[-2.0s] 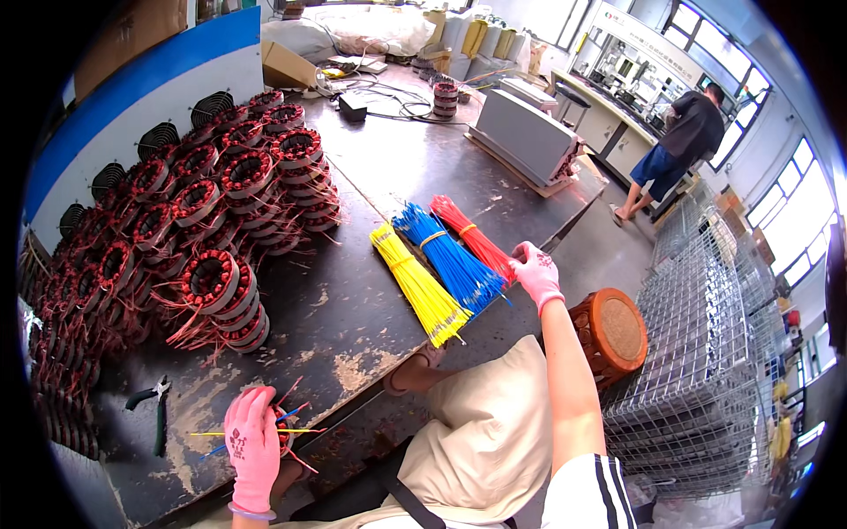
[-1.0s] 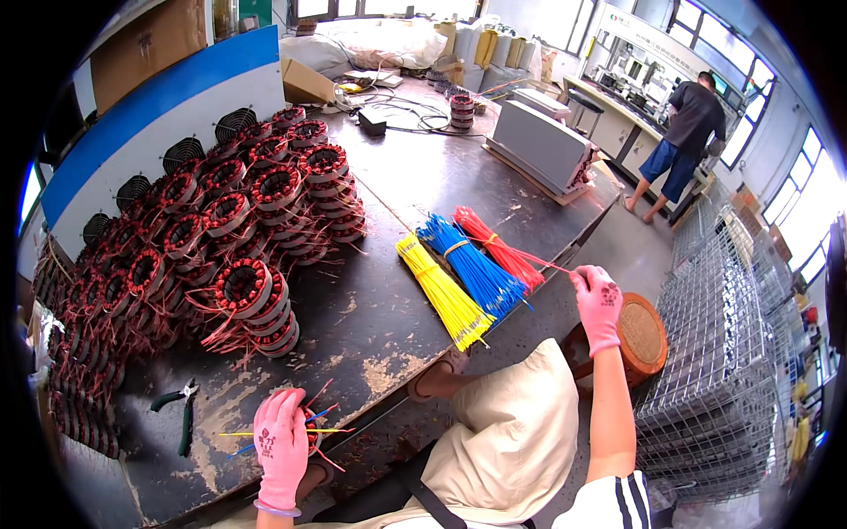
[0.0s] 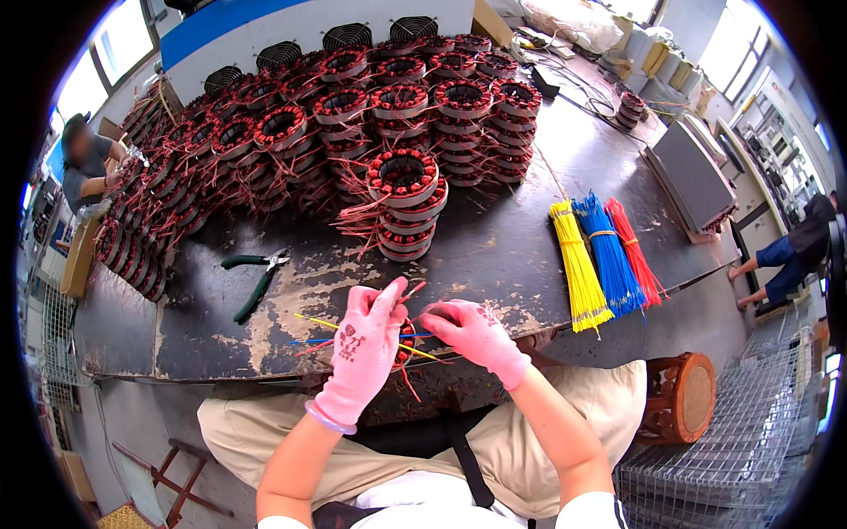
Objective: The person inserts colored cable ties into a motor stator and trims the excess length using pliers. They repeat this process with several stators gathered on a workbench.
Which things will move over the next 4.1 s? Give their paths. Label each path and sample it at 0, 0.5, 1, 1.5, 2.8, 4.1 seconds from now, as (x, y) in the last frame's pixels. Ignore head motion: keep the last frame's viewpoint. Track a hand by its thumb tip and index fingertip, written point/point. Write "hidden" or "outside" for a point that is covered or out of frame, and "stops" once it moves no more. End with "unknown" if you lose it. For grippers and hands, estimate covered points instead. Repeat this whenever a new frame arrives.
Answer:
red wire tie: (324, 346) (346, 342) (344, 339) (350, 338) stops
left hand: (396, 317)/(401, 284) (404, 328)/(409, 315) (413, 335)/(415, 324) (425, 340)/(428, 327) (428, 345)/(430, 336) (430, 348)/(432, 337)
right hand: (426, 321)/(427, 321) (440, 334)/(437, 322) (440, 326)/(433, 316) (443, 321)/(439, 313) (446, 333)/(453, 309) (453, 347)/(448, 343)

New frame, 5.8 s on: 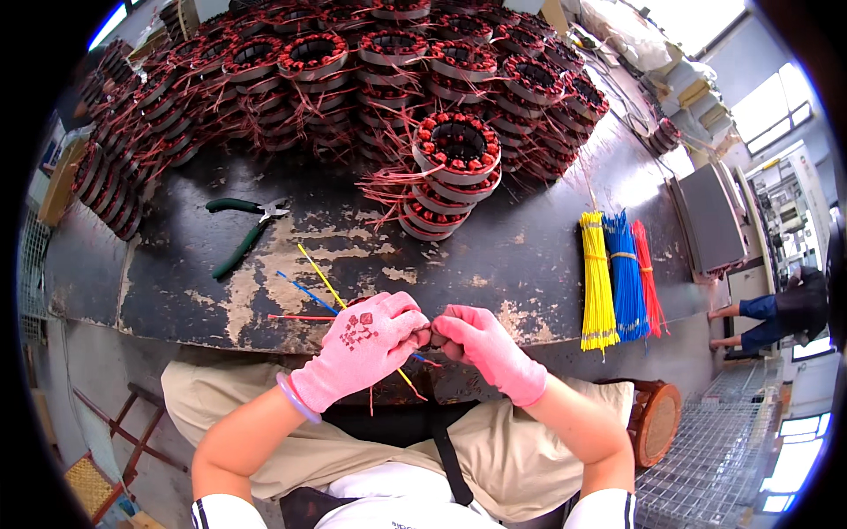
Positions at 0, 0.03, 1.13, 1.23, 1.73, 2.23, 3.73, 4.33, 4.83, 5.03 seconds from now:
motor stator with red windings: hidden hidden (381, 332) (383, 339) (377, 333) (369, 326) (369, 326) (358, 306) stops
green-handled cutting pliers: (251, 224) (251, 224) (251, 224) (251, 224) (262, 236) (278, 236) (518, 352) (453, 347) (447, 341) (448, 337)
red wire tie: (333, 319) (332, 317) (282, 338) (288, 338) (320, 336) (353, 334) (353, 334) (384, 299) stops
left hand: (412, 339)/(419, 330) (412, 340)/(419, 331) (379, 369)/(393, 297) (394, 363)/(391, 290) (414, 352)/(402, 287) (253, 242)/(238, 222) (441, 414)/(426, 392) (345, 354)/(385, 282) stops
right hand: (438, 329)/(443, 340) (440, 331)/(447, 335) (403, 316)/(396, 276) (325, 289)/(326, 241) (263, 227)/(237, 212) (304, 243)/(297, 225) (491, 389)/(464, 358) (453, 361)/(436, 370) (447, 354)/(431, 359) (446, 345)/(432, 355)

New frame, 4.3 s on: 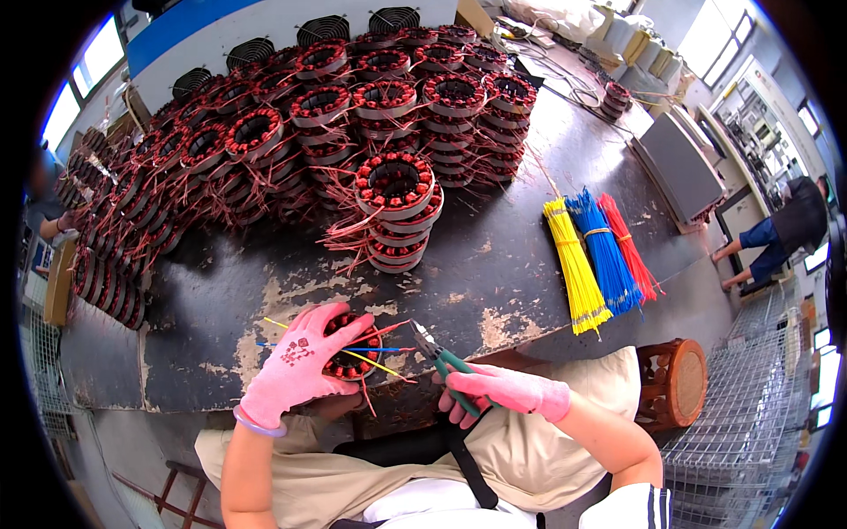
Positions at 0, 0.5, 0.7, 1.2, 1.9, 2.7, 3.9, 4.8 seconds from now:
red wire tie: (373, 335) (370, 336) (369, 335) (350, 330) (350, 331) (330, 352) (350, 331) (341, 317)
left hand: (350, 392)/(368, 320) (349, 392)/(367, 319) (350, 391)/(366, 319) (353, 379)/(344, 305) (353, 378)/(347, 304) (414, 412)/(401, 415) (351, 381)/(347, 309) (367, 371)/(329, 310)
right hand: (447, 376)/(438, 387) (441, 372)/(431, 379) (438, 363)/(432, 375) (450, 363)/(434, 371) (454, 380)/(427, 368) (421, 398)/(398, 380) (439, 370)/(434, 376) (448, 360)/(443, 376)

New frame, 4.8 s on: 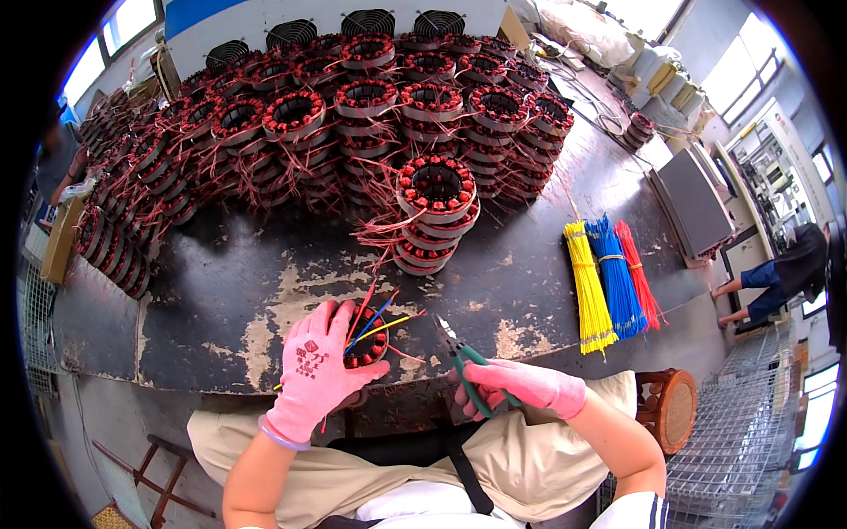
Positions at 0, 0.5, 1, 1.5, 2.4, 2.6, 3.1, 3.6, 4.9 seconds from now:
motor stator with red windings: (360, 336) (360, 337) (353, 336) (347, 332) (342, 335) (279, 346) (206, 350) (197, 346) (119, 354)
motor stator with red windings: (435, 188) (435, 188) (435, 188) (435, 188) (435, 188) (435, 188) (435, 188) (435, 188) (407, 300)
green-handled cutting pliers: (464, 354) (454, 353) (462, 346) (444, 364) (450, 354) (432, 352) (258, 258) stops
red wire tie: (361, 313) (361, 314) (345, 324) (344, 349) (339, 352) (276, 357) (201, 334) (188, 330) (113, 366)
left hand: (380, 370)/(348, 304) (378, 371)/(349, 304) (375, 362)/(333, 307) (370, 360)/(322, 315) (364, 362)/(316, 313) (299, 375)/(260, 317) (220, 375)/(191, 324) (219, 362)/(180, 327) (235, 390)/(203, 360)
right hand: (464, 366)/(454, 382) (453, 357)/(446, 378) (459, 351)/(445, 370) (444, 361)/(433, 390) (449, 361)/(445, 371) (421, 380)/(425, 339) (257, 280)/(274, 234) (503, 293)/(502, 252) (413, 354)/(416, 324)

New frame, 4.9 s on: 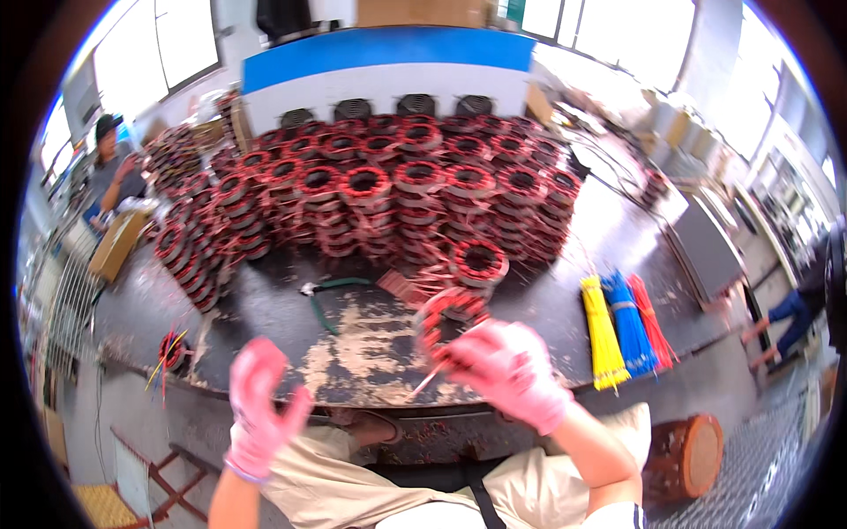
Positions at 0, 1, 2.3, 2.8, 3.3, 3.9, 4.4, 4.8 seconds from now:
motor stator with red windings: (453, 327) (452, 367) (418, 371) stops
yellow wire tie: hidden (618, 399) (432, 366) (405, 389) (405, 395) (401, 393) (391, 391) (390, 391)
left hand: (300, 389)/(282, 357) (446, 417)/(459, 393) (432, 377)/(435, 365) (446, 374)/(445, 360) (450, 383)/(454, 370) (457, 386)/(459, 374) (456, 393)/(459, 383) (455, 394)/(460, 383)
right hand: (454, 374)/(458, 349) (603, 421)/(598, 427) (462, 382)/(468, 374) (468, 377)/(465, 372) (473, 394)/(472, 385) (473, 381)/(471, 374) (474, 383)/(477, 363) (472, 388)/(468, 389)

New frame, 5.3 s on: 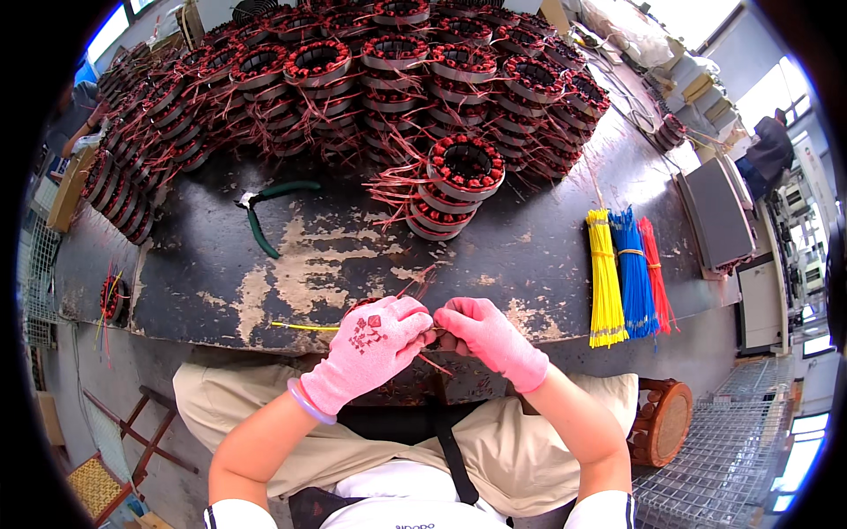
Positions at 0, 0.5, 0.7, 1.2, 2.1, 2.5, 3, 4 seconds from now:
motor stator with red windings: (367, 315) (367, 315) (367, 315) (367, 315) (367, 315) (367, 315) (391, 343) (401, 348)
yellow wire tie: (335, 329) (333, 331) (334, 331) (335, 330) (335, 332) (340, 332) (373, 330) (442, 346)
left hand: (419, 341)/(421, 328) (417, 345)/(423, 333) (419, 344)/(424, 332) (418, 343)/(424, 333) (422, 348)/(422, 336) (397, 328)/(408, 313) (392, 308)/(402, 291) (414, 357)/(447, 348)
right hand: (435, 330)/(438, 327) (445, 332)/(437, 346) (448, 338)/(451, 328) (445, 343)/(454, 318) (453, 341)/(461, 322) (454, 348)/(423, 325) (503, 342)/(508, 326) (490, 368)/(483, 350)

